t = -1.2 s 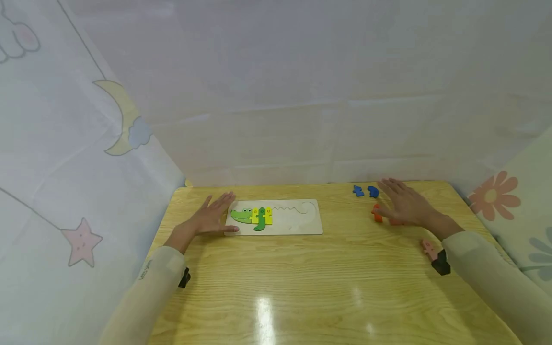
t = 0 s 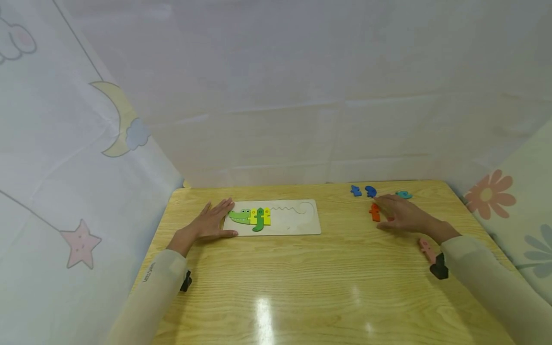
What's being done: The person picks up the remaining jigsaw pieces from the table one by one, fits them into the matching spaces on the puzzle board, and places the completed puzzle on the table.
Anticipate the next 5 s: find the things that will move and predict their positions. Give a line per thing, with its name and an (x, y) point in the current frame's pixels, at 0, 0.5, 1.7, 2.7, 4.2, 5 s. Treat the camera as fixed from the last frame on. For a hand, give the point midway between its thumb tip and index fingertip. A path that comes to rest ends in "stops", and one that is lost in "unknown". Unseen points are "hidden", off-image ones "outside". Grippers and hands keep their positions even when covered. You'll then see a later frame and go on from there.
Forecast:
orange jigsaw piece: (374, 212) (375, 212) (375, 211) (367, 207) (344, 204) (334, 204)
right hand: (382, 213) (382, 213) (381, 212) (372, 208) (350, 207) (340, 205)

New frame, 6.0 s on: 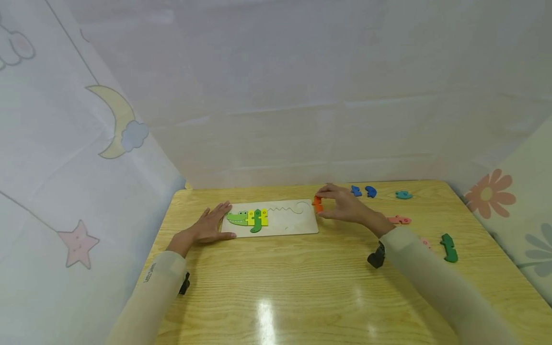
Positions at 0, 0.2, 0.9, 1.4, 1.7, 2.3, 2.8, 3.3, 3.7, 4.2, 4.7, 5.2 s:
orange jigsaw piece: (317, 205) (315, 206) (304, 206) (298, 209) (294, 212) (287, 215) (283, 215) (278, 216) (276, 216) (274, 216) stops
right hand: (323, 207) (320, 207) (308, 208) (302, 211) (298, 213) (290, 217) (286, 217) (282, 217) (279, 217) (276, 218) stops

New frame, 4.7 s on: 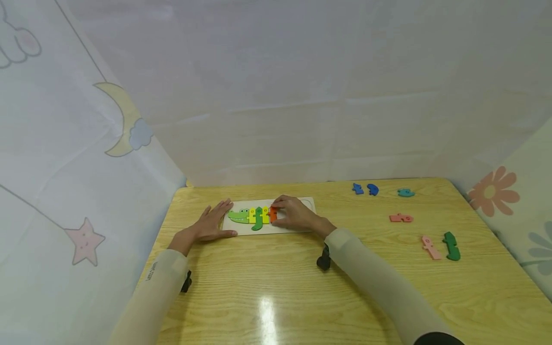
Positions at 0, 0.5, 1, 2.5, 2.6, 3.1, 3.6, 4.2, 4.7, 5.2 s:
right hand: (276, 216) (276, 217) (276, 218) (277, 217) (277, 218) (280, 219) (287, 220) (298, 221) (307, 224) unknown

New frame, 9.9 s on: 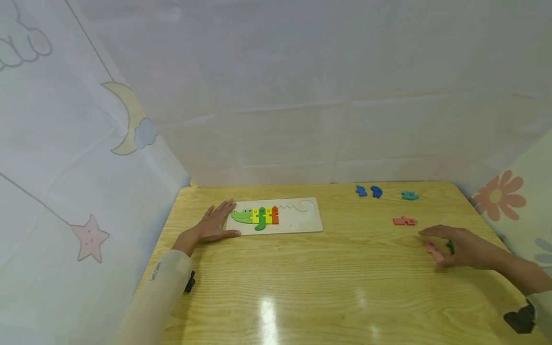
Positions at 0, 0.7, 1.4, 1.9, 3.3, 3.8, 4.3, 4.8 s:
light pink jigsaw piece: (435, 252) (435, 253) (435, 252) (435, 252) (430, 245) (423, 240) (414, 236) (402, 232)
right hand: (434, 252) (438, 255) (437, 253) (437, 253) (433, 243) (427, 240) (418, 235) (407, 232)

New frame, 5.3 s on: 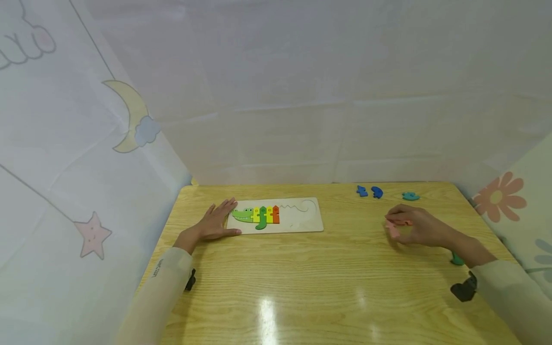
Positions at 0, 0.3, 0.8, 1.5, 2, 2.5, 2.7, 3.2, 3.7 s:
light pink jigsaw piece: (392, 229) (383, 228) (373, 226) (361, 222) (352, 220) (345, 219) (342, 220) (333, 219) hidden
right hand: (396, 229) (388, 227) (376, 227) (364, 221) (356, 219) (349, 219) (345, 219) (336, 218) unknown

